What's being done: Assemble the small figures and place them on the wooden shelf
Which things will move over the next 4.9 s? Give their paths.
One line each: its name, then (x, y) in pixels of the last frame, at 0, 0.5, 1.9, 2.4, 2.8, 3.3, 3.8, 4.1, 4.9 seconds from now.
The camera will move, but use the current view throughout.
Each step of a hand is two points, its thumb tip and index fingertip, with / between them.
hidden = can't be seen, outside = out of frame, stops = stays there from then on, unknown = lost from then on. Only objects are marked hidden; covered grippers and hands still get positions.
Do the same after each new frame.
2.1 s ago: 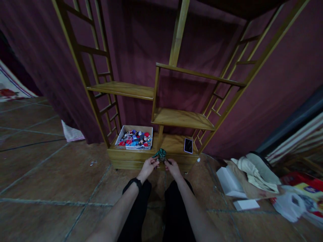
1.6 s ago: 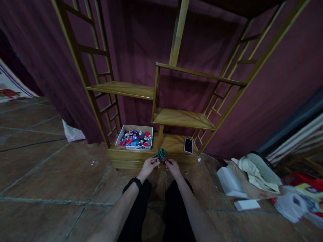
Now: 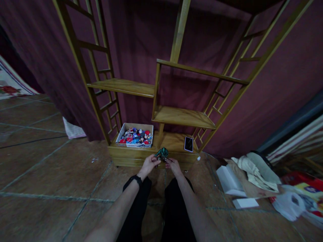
dark green toy figure: (163, 154) (163, 155) (167, 159) (167, 157) (168, 158) (169, 161) (167, 159) (163, 153) (162, 153)
left hand: (161, 162)/(157, 160) (162, 162)/(158, 160) (161, 165)/(161, 161) (161, 164)/(159, 162) (162, 165)/(161, 163) (162, 168)/(162, 163) (162, 166)/(160, 164) (159, 161)/(158, 161) (161, 162)/(156, 160)

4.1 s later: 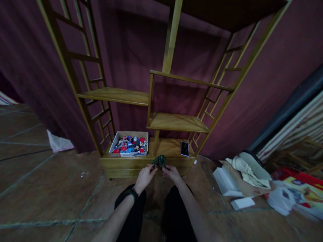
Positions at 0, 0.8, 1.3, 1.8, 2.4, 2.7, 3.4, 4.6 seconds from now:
dark green toy figure: (160, 161) (159, 161) (161, 160) (160, 159) (160, 161) (161, 162) (160, 162) (164, 167)

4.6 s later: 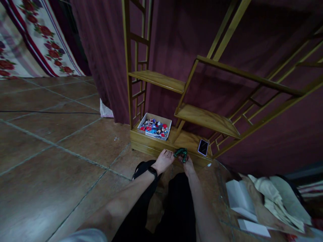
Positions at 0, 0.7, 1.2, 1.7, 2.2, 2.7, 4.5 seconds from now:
dark green toy figure: (182, 154) (178, 148) (176, 146) (175, 148) (176, 147) (180, 149) (177, 150)
left hand: (173, 159)/(174, 155) (175, 156)/(174, 155) (175, 152)/(172, 156) (174, 152)/(173, 156) (174, 152)/(172, 155) (176, 157)/(174, 155) (174, 157)/(172, 158)

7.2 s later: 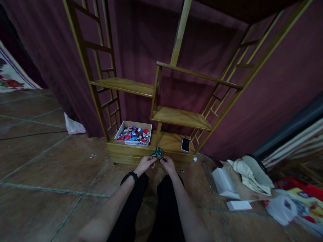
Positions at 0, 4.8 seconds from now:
dark green toy figure: (157, 153) (163, 161)
left hand: (157, 159)/(155, 164) (158, 168)/(156, 166)

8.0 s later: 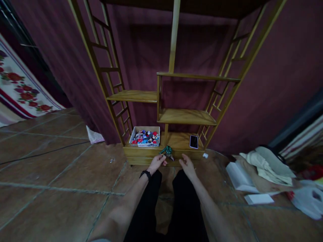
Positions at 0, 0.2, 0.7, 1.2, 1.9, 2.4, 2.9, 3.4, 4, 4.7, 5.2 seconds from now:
dark green toy figure: (168, 152) (168, 151) (170, 154) (172, 155) (170, 153) (168, 148) (170, 148) (170, 152) (174, 157) (170, 153) (168, 149)
left hand: (167, 157)/(166, 161) (168, 157)/(167, 161) (170, 160)/(168, 165) (170, 163)/(169, 163) (168, 160)/(166, 162) (168, 155)/(167, 158) (168, 155)/(167, 157) (169, 157)/(166, 158) (170, 163)/(167, 161) (168, 158)/(166, 160) (168, 155)/(167, 158)
right hand: (181, 160)/(182, 155) (174, 161)/(176, 154) (173, 159)/(173, 157) (173, 160)/(174, 157) unknown

